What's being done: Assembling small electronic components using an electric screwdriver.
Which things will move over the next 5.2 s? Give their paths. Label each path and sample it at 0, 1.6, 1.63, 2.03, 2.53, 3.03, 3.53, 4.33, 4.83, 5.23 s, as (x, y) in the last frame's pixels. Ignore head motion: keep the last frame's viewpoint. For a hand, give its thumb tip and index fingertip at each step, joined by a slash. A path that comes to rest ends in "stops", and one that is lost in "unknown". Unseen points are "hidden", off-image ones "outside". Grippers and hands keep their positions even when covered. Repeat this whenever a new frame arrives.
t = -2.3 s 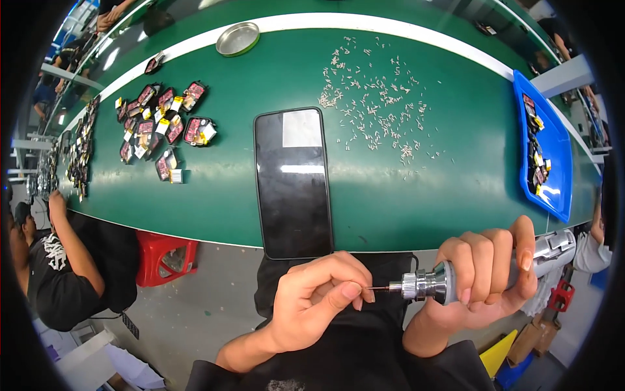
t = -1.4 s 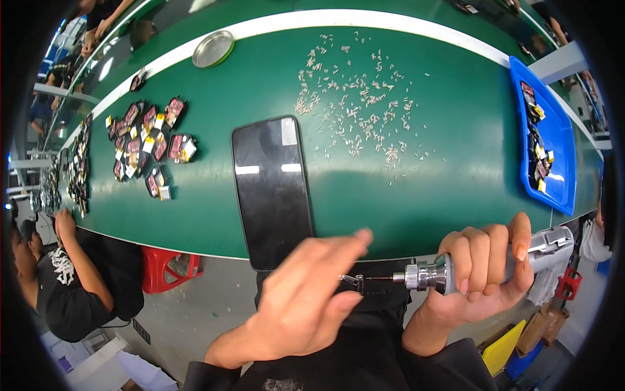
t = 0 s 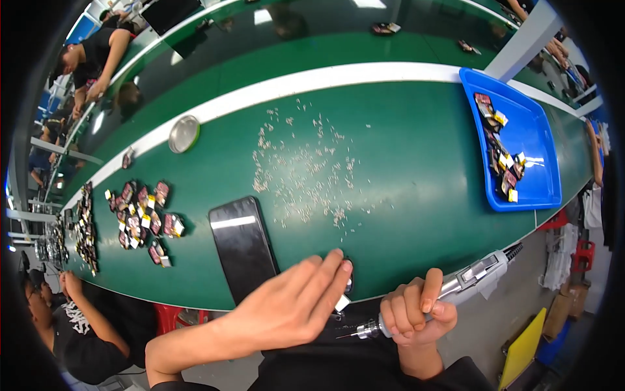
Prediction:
silver electric screwdriver: (439, 297) (445, 274) (443, 274) (425, 276) (437, 280) (457, 256) (449, 258) stops
black casing with red circuit board and battery: (345, 288) (361, 286) (361, 286) (364, 288) hidden hidden hidden hidden hidden hidden
left hand: (311, 288)/(338, 257) (338, 305)/(343, 281) (337, 306)/(343, 280) (342, 306)/(346, 283) (343, 309)/(350, 281) (154, 222)/(139, 201) (250, 163)/(252, 152) (221, 173)/(222, 167) (223, 193)/(228, 182) (209, 201)/(202, 198)
right hand: (435, 302)/(427, 302) (466, 273)/(457, 273) (463, 271)/(455, 272) (419, 292)/(425, 285) (399, 306)/(408, 295) (454, 251)/(447, 251) (449, 256)/(442, 258) (451, 254)/(442, 257) (455, 251)/(446, 253) (456, 251)/(446, 253)

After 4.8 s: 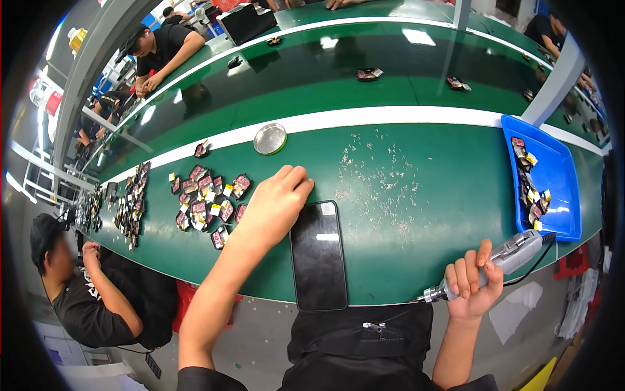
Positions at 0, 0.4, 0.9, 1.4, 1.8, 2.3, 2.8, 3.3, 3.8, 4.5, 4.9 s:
silver electric screwdriver: (486, 270) (486, 268) (472, 292) (452, 317) (454, 314) (472, 305) (473, 294) (470, 290) (477, 282) (484, 270) (486, 259)
black casing with red circuit board and battery: (369, 74) (369, 74) (369, 74) (369, 74) (369, 74) (369, 74) (369, 74) (369, 74) (369, 74) (369, 74) (310, 76)
left hand: (302, 194)/(308, 185) (294, 196)/(290, 192) (352, 327)/(354, 327) (358, 335)/(370, 338) (363, 334)/(370, 333) (388, 337)/(387, 326) (387, 339)/(386, 323) (338, 328)/(338, 305) (304, 318)/(304, 298) (292, 98)/(277, 86) (288, 88)/(281, 85)
right hand: (490, 261)/(484, 263) (491, 261)/(484, 263) (498, 279)/(490, 280) (489, 308)/(485, 303) (489, 306)/(485, 302) (504, 295)/(502, 298) (502, 281)/(500, 281) (500, 271)/(499, 277) (503, 261)/(501, 265) (494, 259)/(487, 263) (494, 255)/(487, 260)

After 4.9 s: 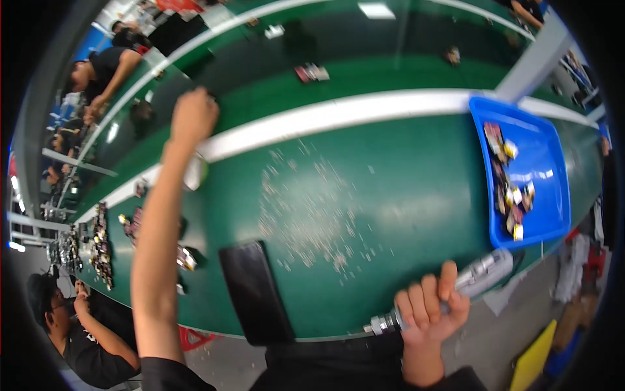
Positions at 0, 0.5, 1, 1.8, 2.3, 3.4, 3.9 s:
silver electric screwdriver: (446, 293) (442, 318) (401, 350) (428, 339) (400, 341) (439, 306) (437, 300)
black casing with red circuit board and battery: (211, 99) (318, 297) (350, 321) (355, 325) (359, 325) (146, 238) (158, 239)
left hand: (212, 102)/(205, 100) (298, 313)/(311, 284) (332, 330)/(341, 315) (332, 340)/(339, 324) (334, 347)/(340, 322) (154, 248)/(146, 232) (218, 321)/(210, 301)
right hand: (456, 289)/(448, 294) (456, 314)/(448, 314) (400, 353)/(392, 351) (461, 350)/(446, 340) (400, 360)/(408, 348) (452, 299)/(450, 294) (451, 291)/(456, 291)

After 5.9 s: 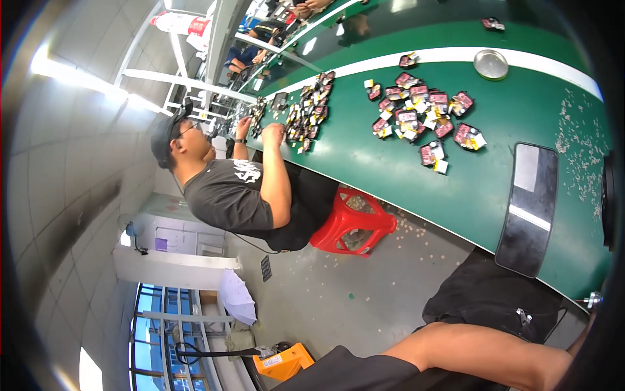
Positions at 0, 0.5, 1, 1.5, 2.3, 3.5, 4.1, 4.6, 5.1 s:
small white earbud: hidden hidden hidden (553, 340) (533, 326) (541, 321) stops

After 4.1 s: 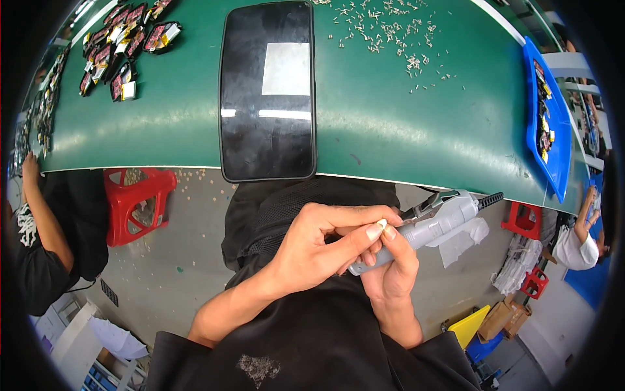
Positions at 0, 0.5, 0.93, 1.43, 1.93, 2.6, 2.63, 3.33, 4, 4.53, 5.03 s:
silver electric screwdriver: (415, 235) (417, 235) (418, 235) (411, 239) (444, 255) (472, 240) (476, 240) (514, 204) (524, 171) (549, 179) (527, 170)
black casing with red circuit board and battery: hidden hidden hidden hidden hidden hidden hidden hidden hidden outside (413, 30)
left hand: (377, 228)/(395, 219) (380, 227)/(395, 219) (369, 231)/(388, 211) (371, 240)/(392, 223) (198, 231)/(205, 234) (233, 241)/(235, 241) (233, 242)/(235, 241) (237, 287)/(241, 281) outside outside (311, 78)/(363, 47)
right hand: (389, 227)/(381, 224) (391, 230)/(384, 223) (395, 225)/(379, 226) (386, 236)/(377, 229) (436, 250)/(424, 244) (457, 240)/(448, 235) (459, 242)/(450, 236) (501, 208)/(482, 186) (526, 158)/(518, 148) (533, 173)/(525, 170) (535, 162)/(529, 158)

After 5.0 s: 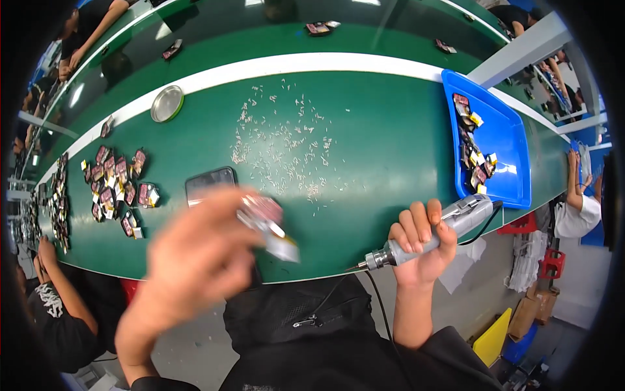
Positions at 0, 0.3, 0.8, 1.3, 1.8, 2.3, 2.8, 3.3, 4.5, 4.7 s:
silver electric screwdriver: (435, 234) (430, 244) (429, 240) (431, 242) (419, 265) (402, 286) (380, 311) (381, 321) (417, 284) (409, 284)
black casing with red circuit board and battery: (266, 220) (320, 258) (314, 255) (314, 257) (314, 257) (314, 257) (314, 257) (314, 257) (318, 261) (330, 263)
left hand: (232, 250)/(248, 233) (296, 275)/(313, 259) (295, 238)/(308, 219) (291, 222)/(298, 214) (297, 311)/(290, 309) (278, 320)/(291, 326) (285, 325)/(297, 330) (298, 322)/(295, 325) (300, 278)/(312, 254) (305, 274)/(320, 252)
right hand: (444, 223)/(437, 221) (444, 232)/(436, 230) (444, 232)/(437, 232) (443, 232)/(439, 233) (449, 252)/(444, 252) unknown

